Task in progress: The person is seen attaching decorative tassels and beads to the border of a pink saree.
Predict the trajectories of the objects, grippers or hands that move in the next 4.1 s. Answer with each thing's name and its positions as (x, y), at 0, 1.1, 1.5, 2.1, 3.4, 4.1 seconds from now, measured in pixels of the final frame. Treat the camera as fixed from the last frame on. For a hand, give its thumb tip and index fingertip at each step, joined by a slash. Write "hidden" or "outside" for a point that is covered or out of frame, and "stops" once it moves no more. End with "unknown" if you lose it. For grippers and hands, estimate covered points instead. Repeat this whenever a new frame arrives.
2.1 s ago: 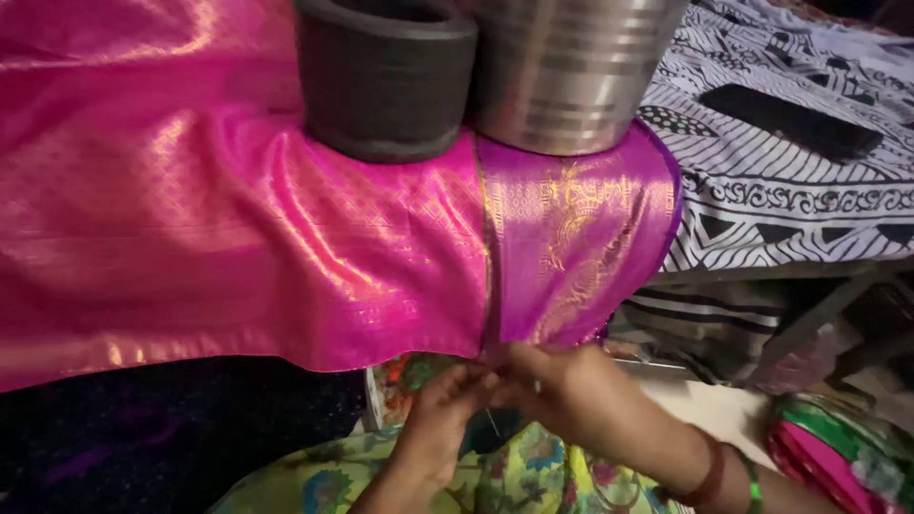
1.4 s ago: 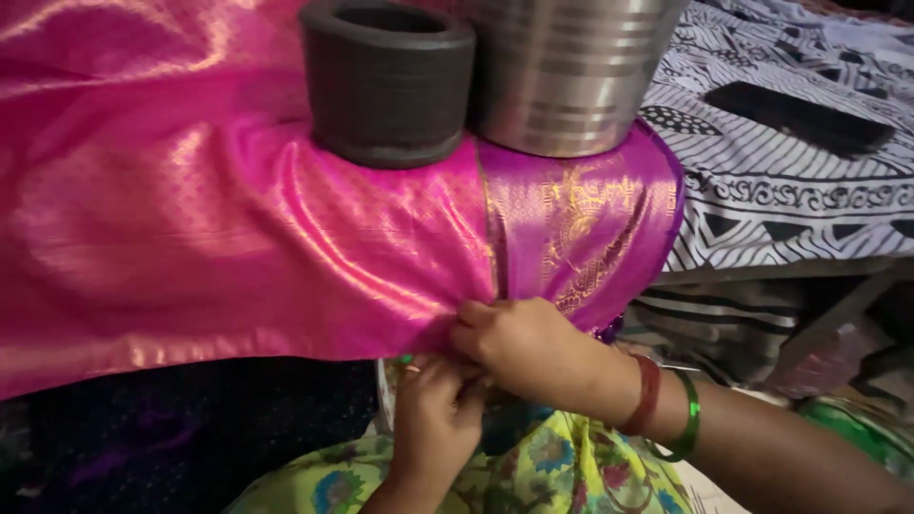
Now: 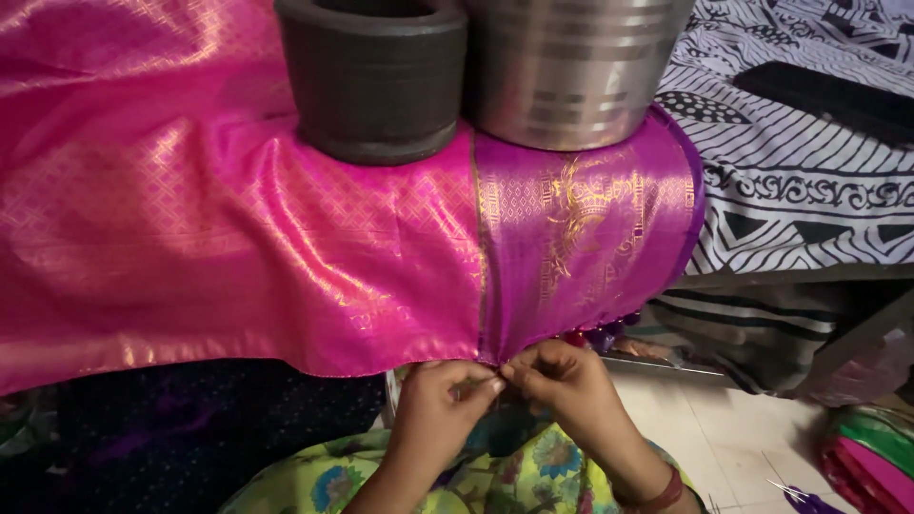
left hand: (498, 383)/(493, 377) (477, 371)/(476, 349) (485, 380)/(480, 378) (509, 389)/(505, 381) (513, 406)/(515, 403) (494, 378)/(516, 341)
right hand: (515, 371)/(509, 374) (513, 374)/(511, 371) (509, 372)/(507, 366) (547, 394)/(522, 373) (530, 362)/(535, 348) (543, 389)/(541, 370)

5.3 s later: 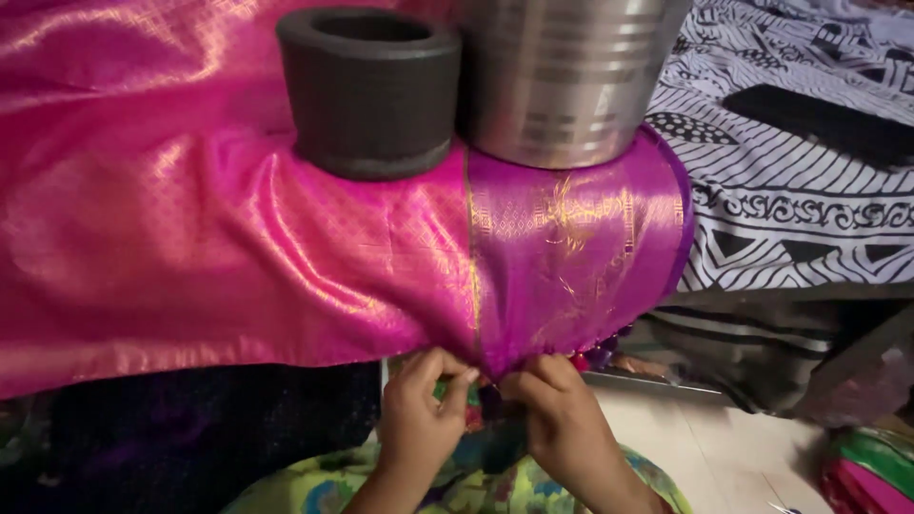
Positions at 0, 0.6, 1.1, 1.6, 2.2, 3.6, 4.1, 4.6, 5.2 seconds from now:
pink saree with purple border: (378, 257) (378, 259) (381, 256) (377, 262) (390, 255) (389, 245) (366, 245) (361, 233) (354, 230)
left hand: (469, 368)/(458, 373) (503, 400)/(503, 388) (483, 391)/(479, 384) (490, 402)/(481, 390) (510, 406)/(502, 397) (487, 405)/(481, 402) (483, 381)/(477, 385) (463, 378)/(461, 383) (460, 385)/(456, 391)
right hand: (534, 405)/(506, 389) (530, 403)/(521, 391) (500, 391)/(490, 355) (503, 396)/(496, 372) (555, 391)/(555, 373) unknown

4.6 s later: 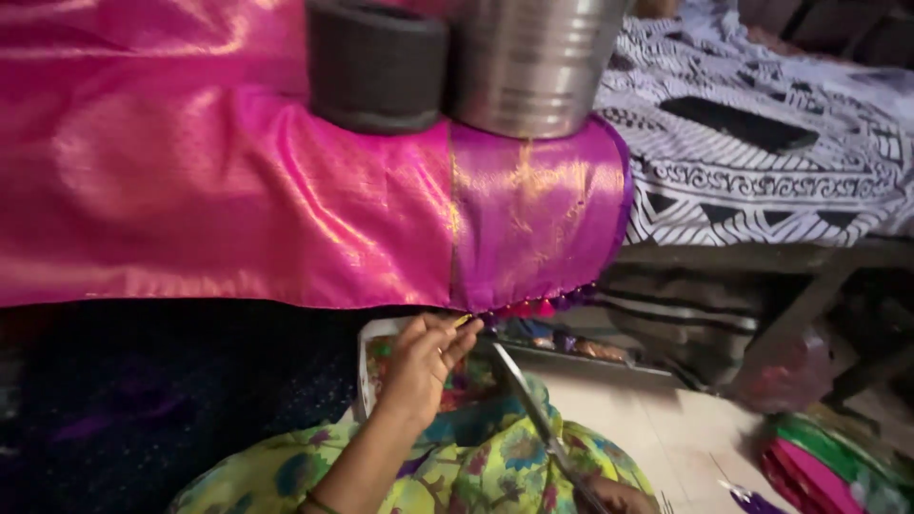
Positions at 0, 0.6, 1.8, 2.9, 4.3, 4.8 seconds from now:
pink saree with purple border: (364, 203) (359, 200) (380, 203) (380, 203) (363, 244) (363, 235)
black-handled scissors: (554, 445) (544, 422) (562, 334) hidden hidden hidden
short purple thread tuft: hidden hidden hidden (436, 363) (578, 470) (571, 445)
left hand: (446, 329)/(444, 333) (443, 336)/(439, 340) (469, 331)/(472, 337) (427, 355)/(437, 355) (457, 295)/(467, 295) (465, 308)/(475, 306)
right hand: (588, 508)/outside (555, 484)/(546, 464) (584, 390)/(602, 358) unknown

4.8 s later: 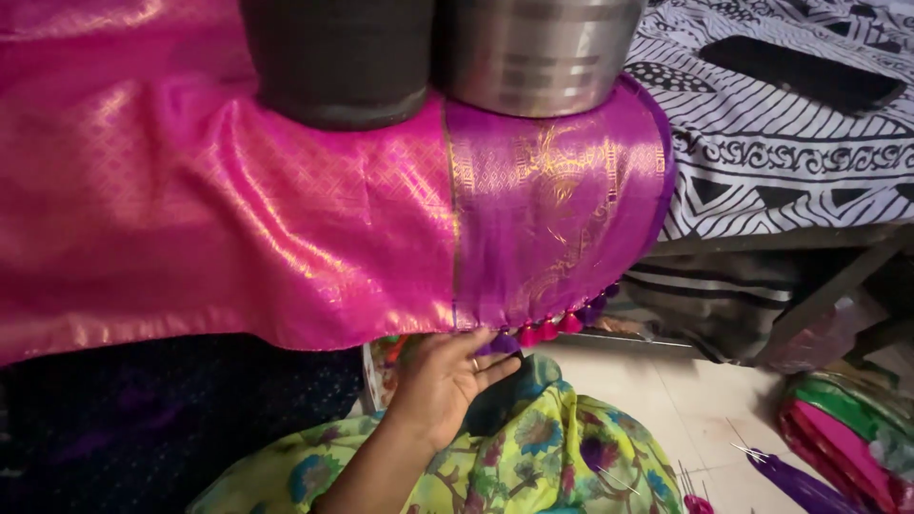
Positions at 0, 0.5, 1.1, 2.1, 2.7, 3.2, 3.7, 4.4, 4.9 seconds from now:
long purple thread bundle: (803, 487) (803, 487) (803, 487) (803, 487) (803, 487) (803, 487) (858, 434) outside hidden
left hand: (477, 329)/(489, 325) (452, 325)/(464, 321) outside outside/(338, 492) outside unknown

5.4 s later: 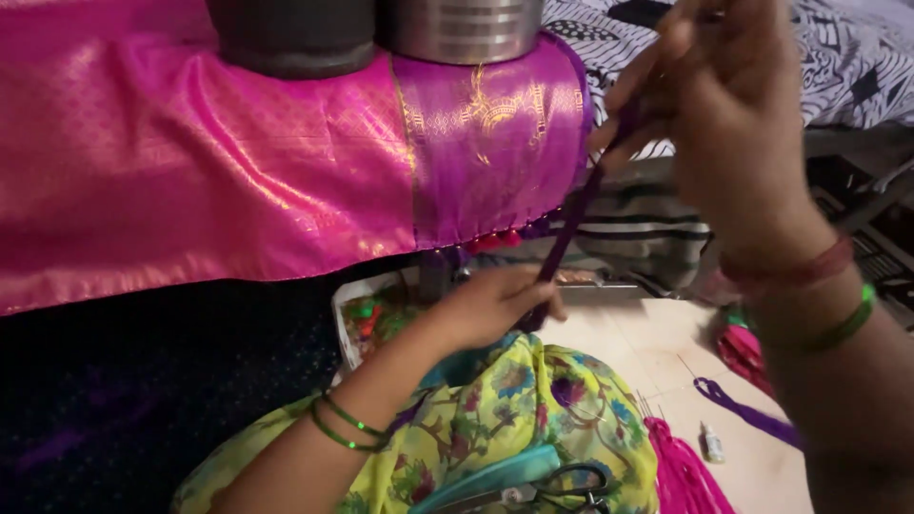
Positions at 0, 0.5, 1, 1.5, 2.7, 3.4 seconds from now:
turquoise comb: (488, 478) (488, 478) (488, 478) (440, 503) (616, 354) (608, 361)
long purple thread bundle: (578, 214) (598, 204) (484, 334) (597, 313) (538, 424) (508, 437)
left hand: (553, 288)/(556, 303) (492, 351)/(492, 355) (509, 276)/(515, 269) (649, 268)/(651, 266) (481, 469)/(485, 470) (432, 482)/(433, 484)
right hand: (675, 34)/(674, 28) outside/(745, 17) (534, 250)/(535, 232) (498, 487)/(482, 458) (643, 382)/(647, 369) (634, 392)/(639, 374)

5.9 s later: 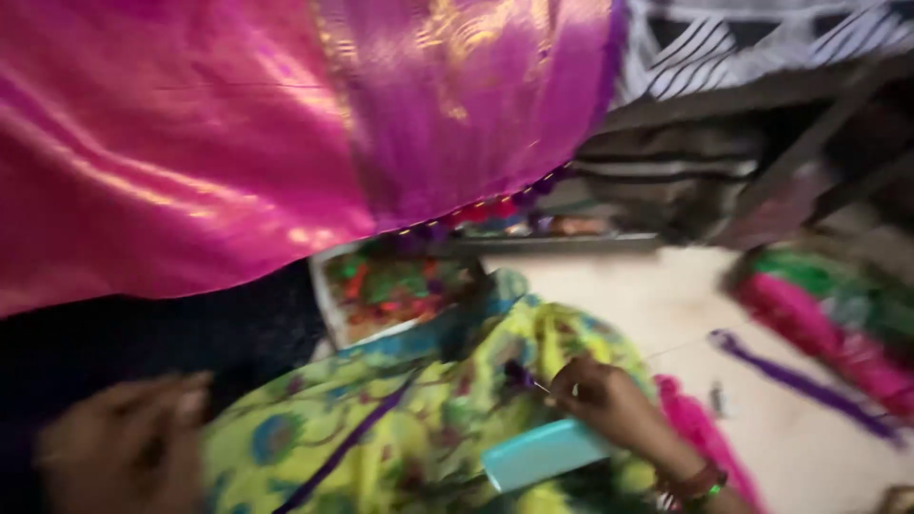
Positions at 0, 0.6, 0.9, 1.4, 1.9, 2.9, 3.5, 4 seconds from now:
pink saree with purple border: (250, 128) (250, 128) (250, 128) (250, 128) (279, 174) (286, 192) (293, 196) (284, 183)
long purple thread bundle: hidden (446, 461) (506, 411) (629, 308) hidden hidden hidden (409, 331)
left hand: (182, 404)/(175, 386) (410, 445)/(423, 423) (411, 421)/(418, 377) (361, 354)/(355, 319) (368, 325)/(372, 312) (372, 345)/(379, 323) (380, 302)/(378, 265) (360, 315)/(390, 317)
right hand: (555, 400)/(551, 392) (443, 442)/(427, 416) (445, 399)/(435, 396) (739, 237)/(729, 193) (434, 332)/(426, 328) (449, 344)/(437, 332) (434, 364)/(410, 341) (412, 354)/(408, 341)

